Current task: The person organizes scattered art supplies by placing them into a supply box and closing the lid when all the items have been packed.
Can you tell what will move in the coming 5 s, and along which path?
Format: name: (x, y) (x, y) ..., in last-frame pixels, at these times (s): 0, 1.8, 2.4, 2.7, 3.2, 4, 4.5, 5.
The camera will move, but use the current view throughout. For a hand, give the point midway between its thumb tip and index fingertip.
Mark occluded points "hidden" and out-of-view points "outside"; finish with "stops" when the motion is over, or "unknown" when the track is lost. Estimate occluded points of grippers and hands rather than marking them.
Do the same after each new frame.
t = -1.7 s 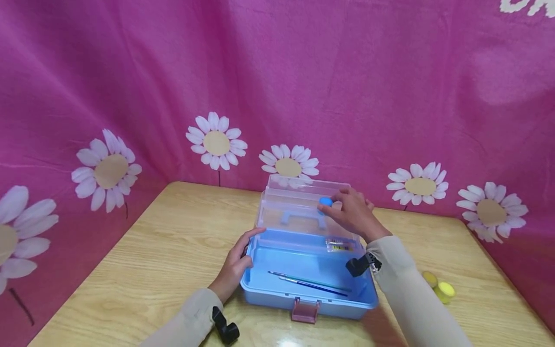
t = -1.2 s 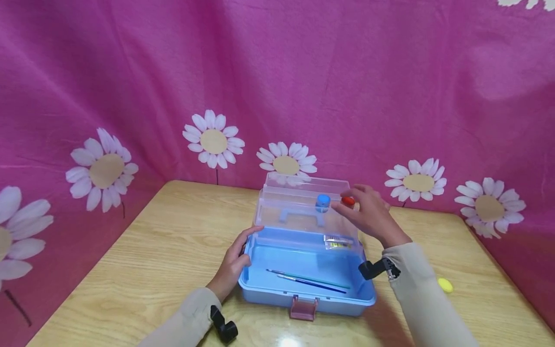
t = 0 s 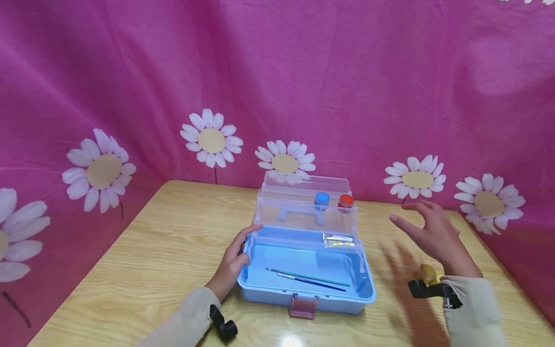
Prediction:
ochre paint jar: (428, 274) (428, 274) (428, 274) (428, 274) (424, 276) (424, 275) (424, 273) (416, 263)
right hand: (395, 210) (423, 239) (422, 257) (422, 264) stops

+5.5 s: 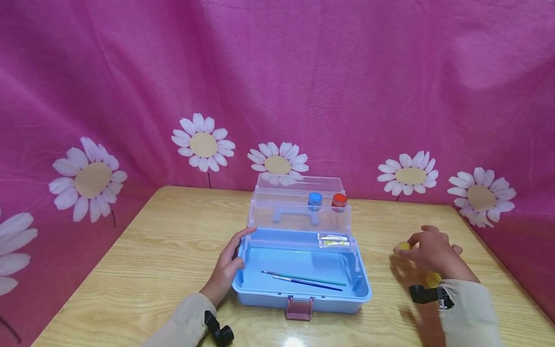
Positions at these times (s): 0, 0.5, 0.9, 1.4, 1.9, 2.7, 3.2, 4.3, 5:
ochre paint jar: (402, 250) (399, 243) (395, 233) (390, 224) (383, 214) (365, 199) (351, 193) (309, 193) (295, 195)
right hand: (400, 247) (395, 240) (391, 231) (387, 222) (380, 213) (365, 199) (351, 194) (311, 194) (296, 197)

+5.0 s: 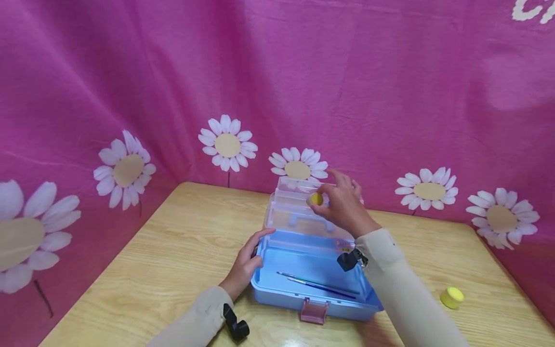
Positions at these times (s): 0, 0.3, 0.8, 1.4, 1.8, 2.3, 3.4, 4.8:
right hand: (316, 202) (314, 203) (316, 205) (314, 204) (312, 204) (318, 200) (368, 206) (436, 234)

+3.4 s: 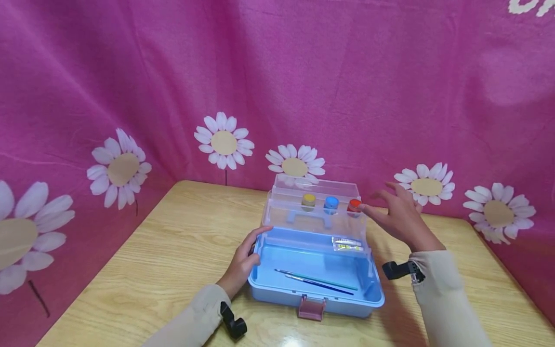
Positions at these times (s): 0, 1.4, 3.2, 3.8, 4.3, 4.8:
bright yellow paint jar: (450, 292) (450, 292) (449, 289) (450, 290) (447, 285) (442, 272)
right hand: (364, 203) (432, 230) (444, 284) (449, 287) (445, 282) (439, 268)

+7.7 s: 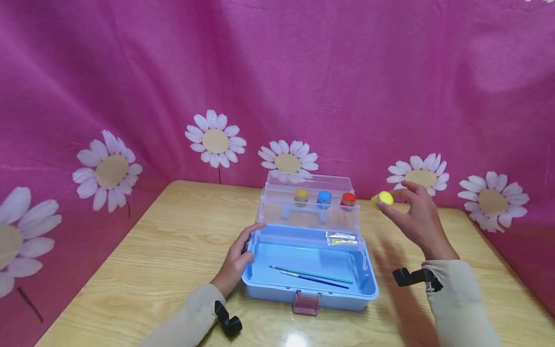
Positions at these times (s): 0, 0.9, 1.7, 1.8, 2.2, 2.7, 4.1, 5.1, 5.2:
bright yellow paint jar: (382, 200) (342, 181) (309, 177) (307, 177) (293, 183) (283, 189) (280, 194) stops
right hand: (383, 199) (344, 181) (310, 176) (307, 177) (294, 183) (285, 189) (280, 195) (288, 192) (291, 191)

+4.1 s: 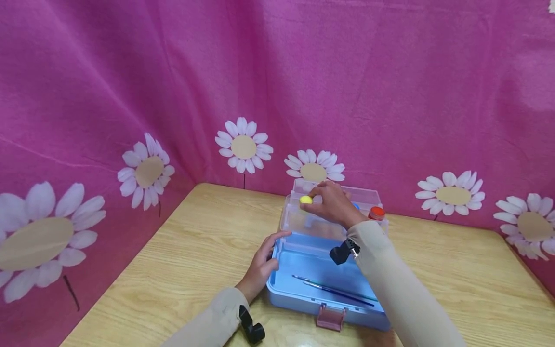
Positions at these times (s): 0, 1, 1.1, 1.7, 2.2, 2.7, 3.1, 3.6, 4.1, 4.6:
left hand: (287, 244) (285, 241) (284, 239) (285, 232) (280, 227) (280, 220) (281, 218) (281, 215) stops
right hand: (306, 203) (315, 200) (318, 200) (337, 199) (360, 200) (393, 207) (402, 211) (404, 220) (402, 224) (400, 225)

